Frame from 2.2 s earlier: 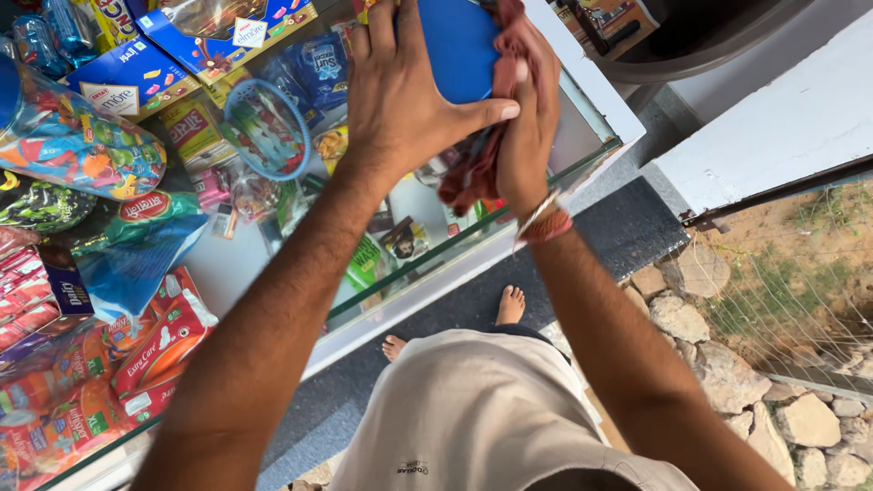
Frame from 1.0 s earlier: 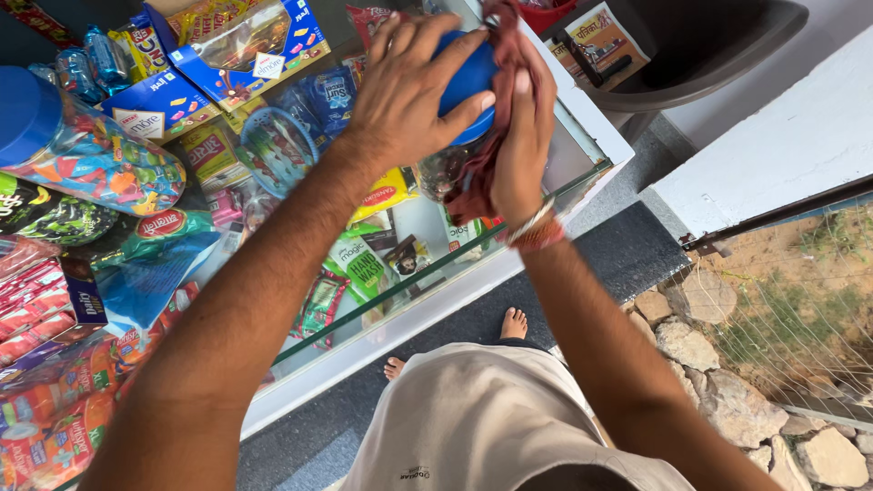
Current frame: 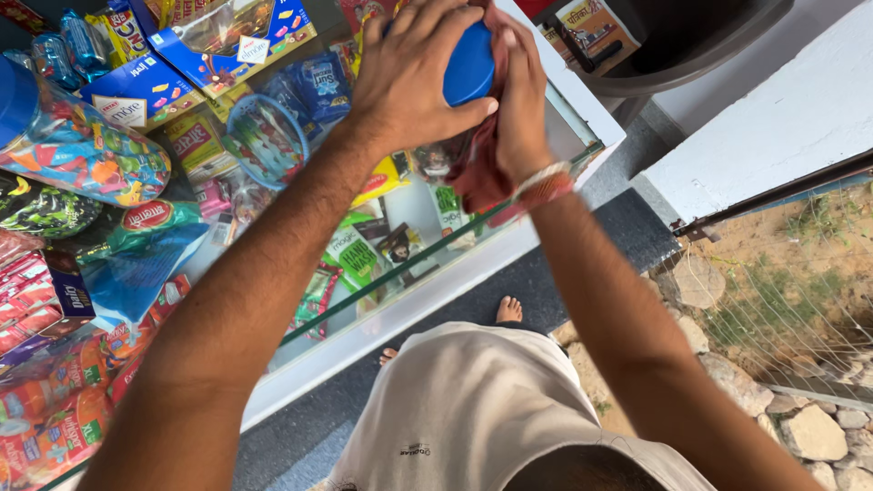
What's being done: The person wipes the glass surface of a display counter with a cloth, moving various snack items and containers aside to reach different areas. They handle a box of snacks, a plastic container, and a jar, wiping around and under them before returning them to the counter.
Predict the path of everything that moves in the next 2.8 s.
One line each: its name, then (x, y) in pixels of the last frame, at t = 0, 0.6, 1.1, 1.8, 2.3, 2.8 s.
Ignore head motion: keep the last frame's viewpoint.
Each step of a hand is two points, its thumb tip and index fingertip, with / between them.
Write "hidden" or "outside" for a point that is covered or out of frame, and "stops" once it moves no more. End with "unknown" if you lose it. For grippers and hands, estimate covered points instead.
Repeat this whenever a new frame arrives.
clear candy jar with blue lid: (450, 93) (453, 82) (434, 88) (429, 97) (407, 84) (416, 79)
dark red cloth: (486, 147) (464, 178) (475, 152) (483, 152) (448, 153) (454, 142)
left hand: (481, 110)/(471, 17) (516, 89)/(432, 5) (467, 114)/outside (462, 116)/(357, 36) (440, 88)/(349, 49) (445, 92)/(353, 42)
right hand: (512, 43)/(495, 20) (499, 116)/(511, 79) (491, 49)/(478, 24) (506, 21)/(471, 5) (467, 72)/(475, 31) (472, 127)/(484, 77)

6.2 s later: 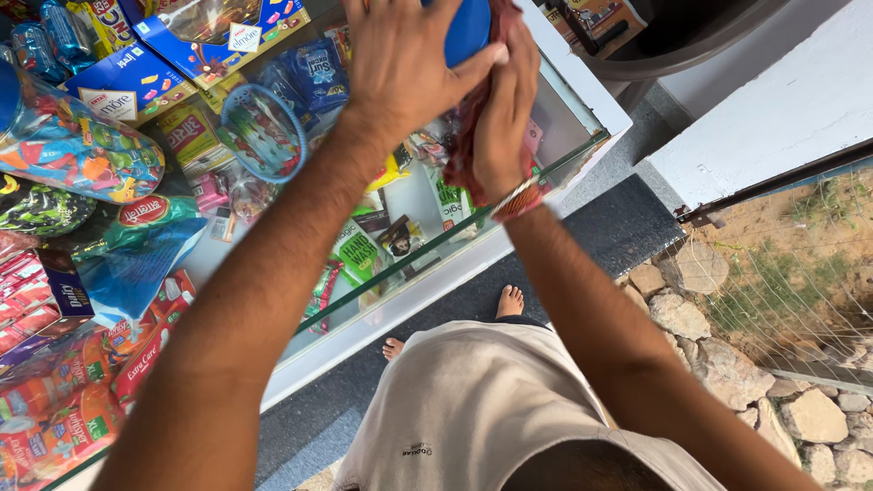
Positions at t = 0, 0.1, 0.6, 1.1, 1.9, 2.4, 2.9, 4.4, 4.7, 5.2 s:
clear candy jar with blue lid: (450, 65) (450, 60) (442, 55) (436, 55) (425, 59) (400, 40) (352, 59) (402, 62) stops
dark red cloth: (472, 125) (465, 142) (472, 119) (466, 125) (467, 115) (504, 107) (469, 105) (508, 98) (443, 59) (445, 72)
left hand: (491, 59)/outside (491, 62)/outside (484, 67)/outside (481, 67)/outside (453, 63)/(370, 10) (398, 41)/outside (355, 0)/outside (412, 68)/outside (412, 58)/outside (411, 49)/outside
right hand: (507, 61)/(504, 27) (493, 89)/(501, 54) (500, 77)/(506, 40) (490, 70)/(500, 33) (482, 92)/(493, 58) (442, 20)/outside (381, 76)/(381, 26) (424, 26)/outside (442, 83)/(455, 30) (428, 84)/(443, 30)

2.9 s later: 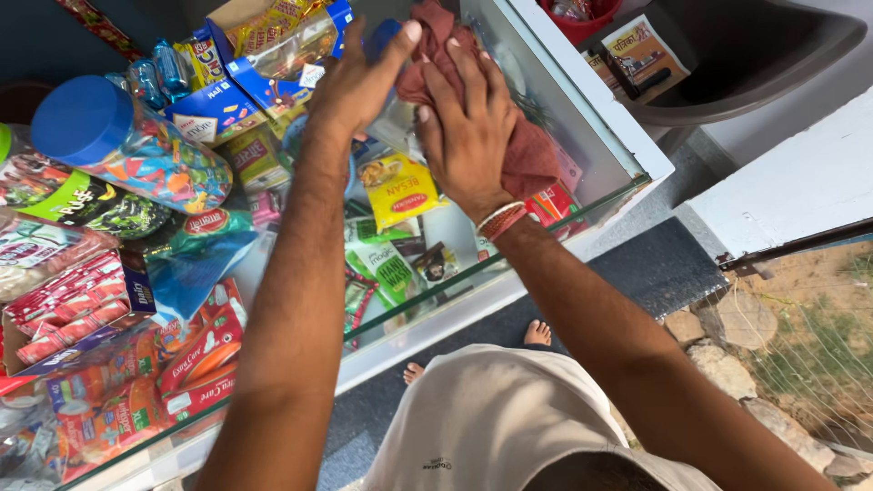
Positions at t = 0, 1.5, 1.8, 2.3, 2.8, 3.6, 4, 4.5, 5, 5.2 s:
clear candy jar with blue lid: (402, 89) (448, 91) (443, 96) (447, 94) (447, 102) (456, 110) (456, 109) (460, 123) (461, 131) (455, 118)
dark red cloth: (507, 130) (544, 124) (487, 89) (488, 100) (538, 124) (513, 110) (547, 125) (514, 115) (512, 125) (551, 148)
left hand: (410, 39)/(368, 14) (457, 97)/(398, 14) (458, 88)/(411, 21) (456, 80)/(431, 15) (445, 91)/(409, 19) (439, 103)/(385, 42) (450, 118)/(395, 47) (437, 134)/(394, 46) (448, 111)/(419, 45) (451, 123)/(422, 42)
right hand: (429, 103)/(433, 60) (470, 61)/(478, 33) (484, 109)/(498, 64) (472, 110)/(488, 64) (457, 36)/(463, 28) (508, 111)/(520, 76) (472, 56)/(473, 35) (507, 83)/(510, 63) (512, 100)/(511, 79) (473, 80)/(481, 54)

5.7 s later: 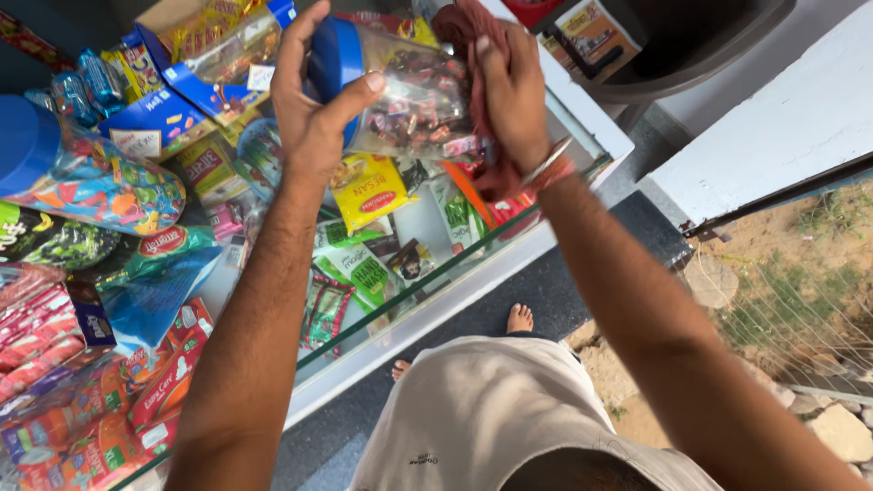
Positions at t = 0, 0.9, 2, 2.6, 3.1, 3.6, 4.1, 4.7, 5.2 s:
clear candy jar with blue lid: (398, 93) (389, 85) (392, 93) (394, 96) (384, 98) (382, 95) (379, 104) (426, 123) (411, 133)
dark red cloth: (486, 102) (476, 133) (500, 129) (483, 181) (489, 168) (471, 162) (469, 105) (499, 133) (474, 136)
left hand: (373, 85)/(323, 8) (326, 57)/(299, 9) (315, 75)/(308, 36) (373, 100)/(301, 29) (359, 99)/(297, 25) (345, 89)/(281, 36) (383, 97)/(312, 39) (432, 151)/(346, 48) (389, 98)/(353, 66)
right hand: (485, 45)/(480, 39) (501, 63)/(473, 55) (505, 35)/(487, 18) (503, 86)/(477, 90) (505, 84)/(474, 76) (489, 87)/(484, 72) (420, 119)/(404, 59) (481, 80)/(472, 54) (479, 136)/(481, 94)

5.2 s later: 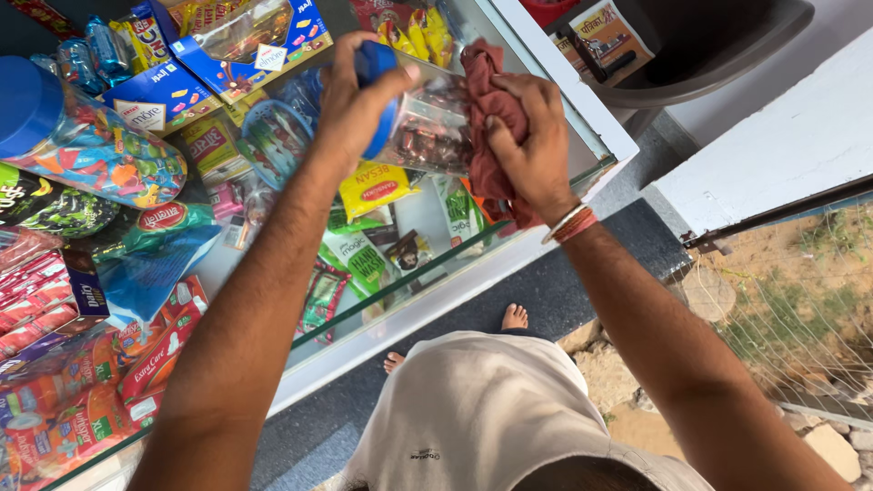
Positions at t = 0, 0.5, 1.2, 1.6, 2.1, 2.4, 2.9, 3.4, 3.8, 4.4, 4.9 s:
clear candy jar with blue lid: (426, 116) (425, 116) (414, 101) (481, 125) (475, 89) (506, 69) (461, 30) (436, 29) (457, 19) (439, 21) (443, 34)
dark red cloth: (491, 123) (505, 143) (469, 117) (540, 170) (522, 161) (527, 183) (514, 123) (491, 135) (498, 130) (503, 140) (488, 146)
left hand: (405, 78)/(369, 42) (390, 100)/(350, 66) (420, 110)/(388, 40) (473, 179)/(445, 43) (495, 90)/(403, 35) (533, 84)/outside (489, 42)/outside (427, 12)/outside (473, 28)/outside (457, 41)/outside (457, 38)/outside
right hand: (496, 123)/(501, 79) (508, 121)/(519, 79) (445, 84)/(456, 45) (548, 95)/(535, 84) (551, 118)/(553, 94) (569, 86)/(545, 73) (545, 44)/(543, 27) (505, 103)/(544, 73) (538, 70)/(547, 49) (536, 44)/(525, 22) (537, 46)/(515, 38)

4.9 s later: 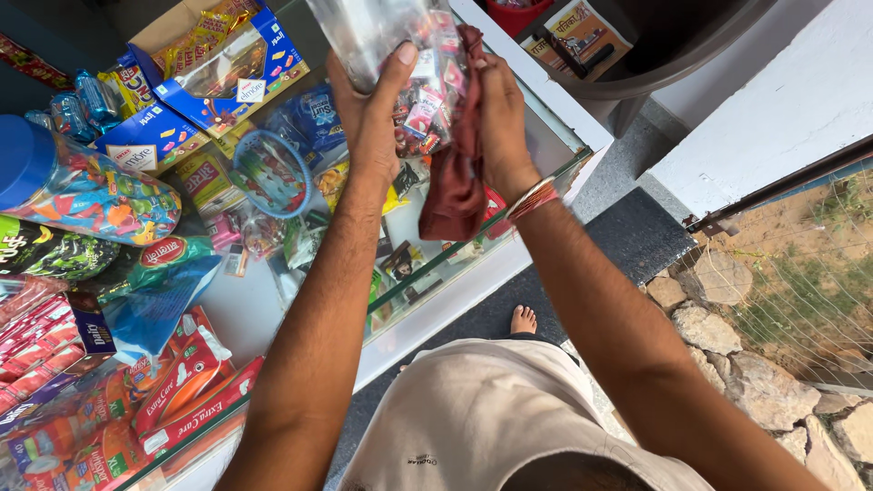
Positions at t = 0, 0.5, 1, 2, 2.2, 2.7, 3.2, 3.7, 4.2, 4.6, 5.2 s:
clear candy jar with blue lid: (396, 57) (415, 43) (423, 48) (365, 44) (402, 52) (418, 47) (410, 64) (319, 82) (297, 115) (333, 116) (259, 92)
dark red cloth: (458, 157) (440, 188) (455, 184) (458, 142) (469, 158) (443, 194) (451, 199) (417, 191) (362, 142) (438, 184) (400, 179)
left hand: (406, 60)/(355, 21) (437, 52)/(338, 2) (419, 50)/(361, 16) (385, 44)/(305, 33) (420, 57)/(344, 36) (448, 62)/(349, 5) (428, 89)/(366, 44) (355, 110)/(278, 69) (330, 114)/(243, 103) (329, 137)/(295, 90) (321, 152)/(268, 116)
right hand: (491, 59)/(471, 53) (466, 79)/(410, 80) (479, 88)/(439, 80) (475, 100)/(493, 48) (506, 57)/(496, 31) (496, 85)/(447, 85) (472, 92)/(434, 86) (439, 85)/(415, 78) (371, 88)/(374, 72) (403, 79)/(384, 97) (387, 84)/(373, 99)

